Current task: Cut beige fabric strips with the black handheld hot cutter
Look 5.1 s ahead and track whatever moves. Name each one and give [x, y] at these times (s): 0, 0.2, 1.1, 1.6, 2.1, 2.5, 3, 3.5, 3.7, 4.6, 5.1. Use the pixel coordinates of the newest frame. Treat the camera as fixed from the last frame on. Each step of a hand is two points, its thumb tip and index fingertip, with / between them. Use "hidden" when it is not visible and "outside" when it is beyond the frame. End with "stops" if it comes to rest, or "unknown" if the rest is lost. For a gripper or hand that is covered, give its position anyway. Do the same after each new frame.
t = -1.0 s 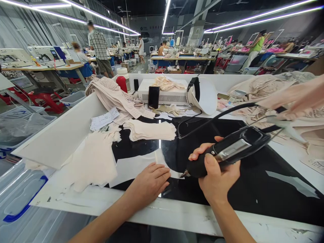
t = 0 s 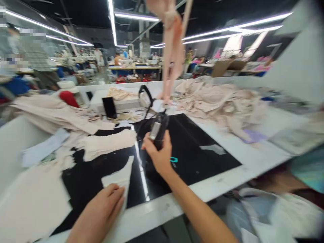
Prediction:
black handheld hot cutter: [157, 132] [161, 134] [144, 137] [143, 137] [143, 136] [141, 137] [143, 143] stops
curved beige fabric piece: [117, 184] [119, 209] [124, 201] [123, 203] [122, 204] stops
left hand: [123, 198]/[127, 196] [122, 187]/[125, 189] [132, 187]/[133, 170] [130, 189]/[131, 170] [130, 189]/[131, 173] [130, 190]/[131, 173] [130, 189]/[131, 173] [129, 189]/[132, 171] stops
right hand: [143, 139]/[151, 136] [146, 141]/[154, 137] [130, 144]/[138, 137] [130, 145]/[136, 140] [129, 143]/[136, 139] [128, 145]/[135, 140] [129, 150]/[136, 139] [129, 151]/[136, 140] [127, 152]/[135, 142] [127, 150]/[135, 143] [127, 150]/[135, 140]

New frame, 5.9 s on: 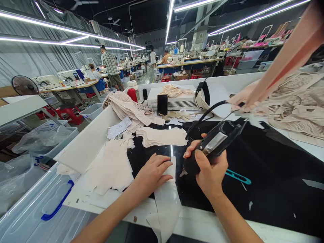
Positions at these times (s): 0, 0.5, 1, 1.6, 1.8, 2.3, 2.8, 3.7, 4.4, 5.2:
black handheld hot cutter: [213, 145] [221, 145] [216, 153] [228, 158] [219, 142] [196, 134] [200, 136] [211, 142] [202, 140] [202, 142]
curved beige fabric piece: [167, 193] [162, 184] [162, 183] [162, 187] [164, 188] [163, 192] stops
left hand: [172, 178]/[173, 166] [161, 181]/[169, 185] [167, 169]/[172, 168] [167, 173]/[170, 172] [168, 174]/[171, 172] [169, 173]/[172, 173] [168, 173]/[172, 173] [171, 176]/[171, 175] [171, 181]/[173, 180] [170, 180]/[173, 180]
right hand: [191, 148]/[200, 140] [196, 151]/[206, 139] [194, 158]/[202, 146] [201, 160]/[209, 148] [194, 145]/[204, 136] [179, 138]/[188, 130] [181, 140]/[190, 133] [190, 144]/[200, 136] [184, 144]/[193, 135] [184, 146]/[193, 139]

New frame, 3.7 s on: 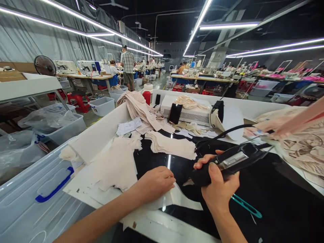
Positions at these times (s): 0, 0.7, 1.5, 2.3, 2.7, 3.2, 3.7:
black handheld hot cutter: [229, 163] [220, 159] [219, 160] [225, 165] [256, 181] [259, 188] [243, 175]
curved beige fabric piece: [165, 198] [165, 200] [164, 200] [163, 198] [155, 186] [155, 183] [154, 183]
left hand: [174, 187]/[173, 186] [173, 193]/[174, 192] [172, 191]/[175, 192] [172, 191]/[175, 192] [178, 198]/[180, 198] [177, 204]/[181, 200] [178, 205]/[183, 201]
right hand: [206, 159]/[216, 154] [199, 158]/[209, 151] [199, 161]/[209, 155] [203, 164]/[212, 158] [223, 176]/[234, 168] [223, 182]/[236, 174] [215, 172]/[226, 165]

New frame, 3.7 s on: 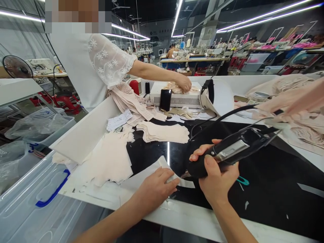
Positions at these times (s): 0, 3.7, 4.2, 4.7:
black handheld hot cutter: [229, 151] [251, 134] stops
curved beige fabric piece: [151, 171] [169, 190] [157, 160] [166, 132]
left hand: [175, 187]/[178, 182] [184, 176]/[178, 176] [153, 148]/[145, 150] [154, 122]/[152, 123]

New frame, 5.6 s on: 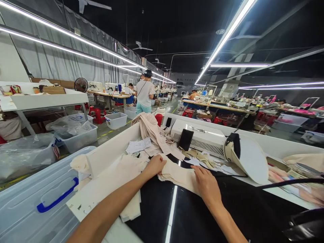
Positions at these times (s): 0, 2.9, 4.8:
curved beige fabric piece: hidden [146, 198] [163, 209]
left hand: [169, 164]/[165, 161] [147, 194]/[154, 191] outside/[178, 233]
right hand: [198, 175]/[190, 168] [153, 211]/[153, 215] unknown

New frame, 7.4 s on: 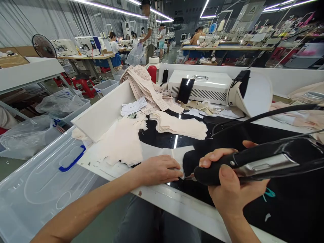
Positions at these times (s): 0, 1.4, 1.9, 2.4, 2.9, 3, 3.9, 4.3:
black handheld hot cutter: [259, 164] [254, 158] [254, 158] [272, 170] [280, 150] [275, 150] [279, 154] [273, 156]
curved beige fabric piece: [163, 153] [163, 153] [162, 153] [164, 162] [155, 163] [155, 161] [153, 161] [152, 161]
left hand: [179, 179]/[182, 177] [179, 178]/[182, 177] [179, 178]/[182, 176] [175, 190]/[178, 187] [190, 177]/[195, 173] [190, 177]/[195, 173] [187, 176]/[192, 173] [184, 177]/[189, 173]
right hand: [217, 159]/[244, 143] [214, 152]/[242, 139] [213, 153]/[240, 139] [226, 161]/[253, 144] [237, 145]/[263, 140] [234, 146]/[262, 142] [235, 148]/[262, 142] [232, 151]/[260, 144]

